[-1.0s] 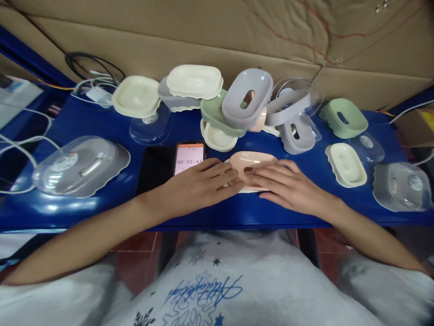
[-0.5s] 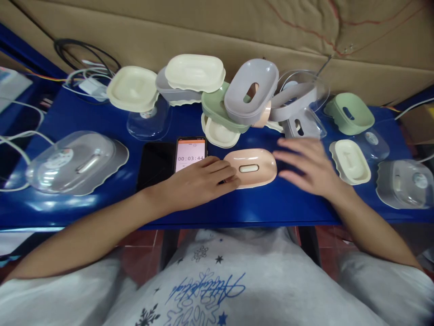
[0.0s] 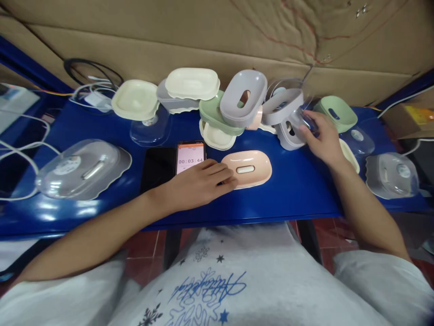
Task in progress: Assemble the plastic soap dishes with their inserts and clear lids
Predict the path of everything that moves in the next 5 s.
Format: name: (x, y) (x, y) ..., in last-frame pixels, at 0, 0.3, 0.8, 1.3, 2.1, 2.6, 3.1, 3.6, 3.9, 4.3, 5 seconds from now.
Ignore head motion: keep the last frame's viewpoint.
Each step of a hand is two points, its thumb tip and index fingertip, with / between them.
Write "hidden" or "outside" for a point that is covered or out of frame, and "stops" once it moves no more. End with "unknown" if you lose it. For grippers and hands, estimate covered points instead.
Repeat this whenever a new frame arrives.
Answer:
peach soap dish with cream base: (247, 169) (247, 170) (249, 172) (248, 174) (246, 179) (204, 184) (156, 190) (103, 197) stops
clear lid with sticker: (304, 122) (321, 112) (262, 148) (248, 168) (246, 174) (198, 181) (147, 188) (92, 196) stops
green slotted soap dish insert: (217, 114) (217, 114) (217, 114) (217, 114) (217, 114) (217, 114) (217, 114) (217, 114) (223, 116) (234, 134) (255, 157)
left hand: (225, 184)/(233, 183) (224, 185)/(233, 184) (229, 186)/(248, 183) (232, 186)/(245, 172) (234, 195)/(244, 173) unknown
right hand: (300, 128)/(303, 113) (317, 122)/(322, 107) (279, 171)/(275, 155) (262, 189)/(250, 172) (262, 197)/(255, 176) (267, 180)/(263, 159) (268, 175)/(261, 154) (281, 158)/(278, 135) (287, 155)/(281, 136) (280, 158)/(274, 137) (300, 134)/(302, 112)

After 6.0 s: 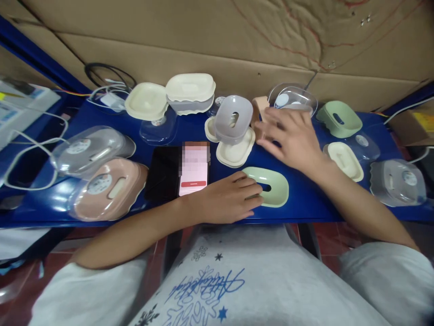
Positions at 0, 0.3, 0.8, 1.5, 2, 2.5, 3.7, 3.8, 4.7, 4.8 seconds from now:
green slotted soap dish insert: (264, 187) (261, 188) (267, 169) (265, 163) (258, 162) (250, 163) (254, 177) stops
cream soap dish base: (236, 151) (241, 148) (243, 149) (267, 200) (254, 179) (250, 181) hidden hidden hidden hidden
clear lid with sticker: (293, 100) (293, 100) (293, 100) (293, 100) (293, 100) (293, 100) (307, 93) (314, 94) (270, 173) (264, 176)
left hand: (255, 211)/(257, 203) (236, 169)/(244, 164) (230, 173)/(238, 167) (237, 195)/(239, 197) (237, 179)/(251, 180) (235, 180)/(239, 179) (241, 190)/(238, 191) (241, 190)/(238, 192) (248, 193)/(260, 180) (248, 191)/(258, 176)
right hand: (263, 138)/(258, 124) (267, 177)/(256, 170) (274, 191)/(262, 177) (268, 182)/(261, 168) (265, 185)/(255, 179) (264, 182)/(252, 174) (310, 88)/(322, 73) (309, 99)/(322, 85) (286, 174)/(288, 178) (280, 181)/(281, 183)

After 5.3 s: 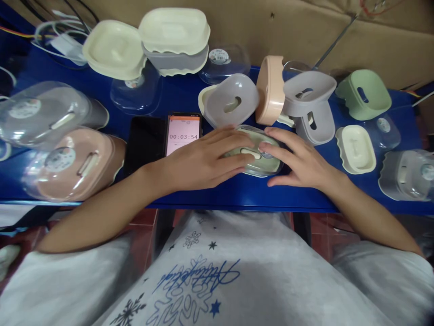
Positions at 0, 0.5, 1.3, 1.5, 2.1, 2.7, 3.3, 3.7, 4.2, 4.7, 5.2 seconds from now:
green slotted soap dish insert: (253, 152) (250, 150) (249, 150) (251, 149) (252, 150) (231, 143) (12, 116) (19, 120) (15, 119) stops
clear lid with sticker: (255, 149) (253, 147) (251, 147) (253, 146) (254, 147) (230, 137) outside (1, 117) outside stops
gray slotted soap dish insert: (231, 102) (231, 102) (231, 102) (231, 102) (231, 102) (231, 102) (231, 102) (231, 102) (231, 100) (235, 90) (252, 87)
cream soap dish base: (286, 120) (286, 120) (286, 120) (286, 120) (286, 120) (286, 120) (286, 120) (286, 120) (289, 116) (281, 112) (285, 112)
gray slotted soap dish insert: (315, 122) (315, 122) (315, 122) (315, 122) (315, 122) (315, 122) (315, 122) (315, 122) (315, 122) (313, 109) (309, 119)
left hand: (240, 168)/(252, 165) (233, 168)/(247, 155) (236, 163)/(244, 151) (236, 166)/(240, 154) (236, 166)/(247, 154) (219, 173)/(240, 150) (29, 156)/outside (45, 149)/outside (229, 121)/(228, 98) (223, 112)/(226, 100) (236, 118)/(236, 103)
right hand: (265, 186)/(257, 145) (266, 174)/(255, 152) (264, 177)/(254, 153) (264, 177)/(253, 154) (263, 178)/(253, 152) (273, 180)/(289, 158) (271, 164)/(268, 143) (271, 163)/(264, 141) (276, 145)/(275, 111) (288, 133)/(289, 116) (295, 129)/(295, 125)

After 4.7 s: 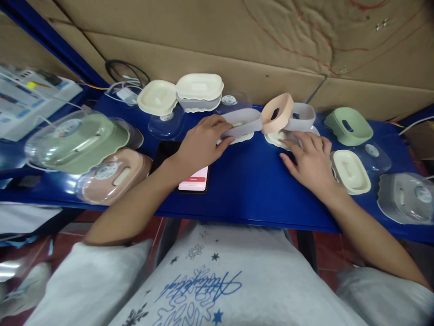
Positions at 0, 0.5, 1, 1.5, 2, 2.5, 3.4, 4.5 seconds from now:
gray slotted soap dish insert: (239, 123) (252, 122) (251, 119) (258, 154) (250, 170) (250, 168) (252, 166) (263, 160)
cream soap dish base: (277, 139) (280, 139) (266, 157) (254, 180) (254, 187) hidden hidden hidden
clear lid with sticker: (233, 103) (233, 103) (233, 103) (233, 103) (233, 103) (233, 103) (236, 104) (263, 154)
gray slotted soap dish insert: (304, 137) (301, 145) (302, 149) (299, 152) (305, 155) stops
left hand: (230, 139)/(233, 130) (239, 144)/(240, 133) (237, 142)/(241, 130) (251, 174)/(246, 165) (243, 188)/(242, 183) (236, 185)/(248, 179) (241, 127)/(245, 107) (268, 174)/(277, 163)
right hand: (284, 155)/(284, 141) (289, 153)/(290, 149) (281, 170)/(275, 167) (283, 170)/(292, 177) (265, 190)/(254, 174) (265, 183)/(254, 175) (267, 183)/(256, 174) (275, 172)/(278, 145)

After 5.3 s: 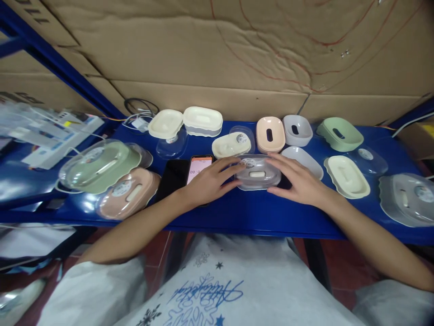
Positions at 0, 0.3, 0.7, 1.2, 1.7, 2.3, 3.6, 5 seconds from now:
gray slotted soap dish insert: (258, 175) (257, 176) (256, 179) (254, 175) (252, 174) (249, 177) (266, 166) (237, 128)
clear lid with sticker: (256, 168) (256, 170) (255, 173) (253, 170) (251, 170) (247, 173) (267, 160) (236, 123)
cream soap dish base: (231, 145) (231, 145) (231, 145) (231, 145) (231, 145) (231, 145) (230, 145) (242, 176)
left hand: (240, 182)/(246, 169) (241, 185)/(247, 175) (244, 195)/(250, 182) (241, 188)/(249, 184) (240, 189)/(247, 182) (243, 194)/(250, 172) (238, 172)/(240, 150) (226, 186)/(229, 191)
right hand: (268, 188)/(263, 160) (269, 190)/(261, 163) (270, 192)/(262, 162) (269, 190)/(262, 160) (268, 189)/(260, 160) (264, 193)/(257, 163) (275, 185)/(267, 156) (261, 178)/(247, 165)

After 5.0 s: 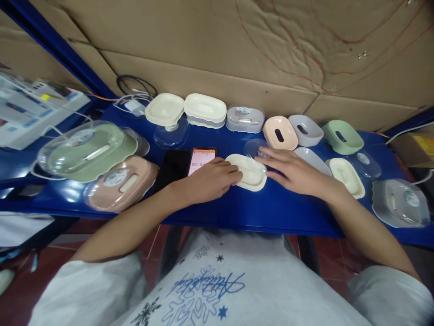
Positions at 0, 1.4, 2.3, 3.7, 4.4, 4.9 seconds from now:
peach slotted soap dish insert: (280, 134) (253, 182) (250, 187) (252, 178) (255, 119) (247, 109)
cream soap dish base: (246, 172) (254, 201) hidden hidden hidden hidden
clear lid with sticker: (258, 151) (258, 151) (261, 153) (254, 173) (256, 114) (249, 102)
left hand: (230, 181)/(232, 186) (246, 208)/(260, 195) (247, 209)/(249, 201) (245, 194)/(260, 165) (246, 181)/(258, 156) (241, 177)/(248, 164)
right hand: (266, 175)/(252, 160) (268, 206)/(265, 191) (265, 172)/(261, 160) (263, 195)/(251, 182) (261, 141)/(256, 115) (267, 125)/(263, 102)

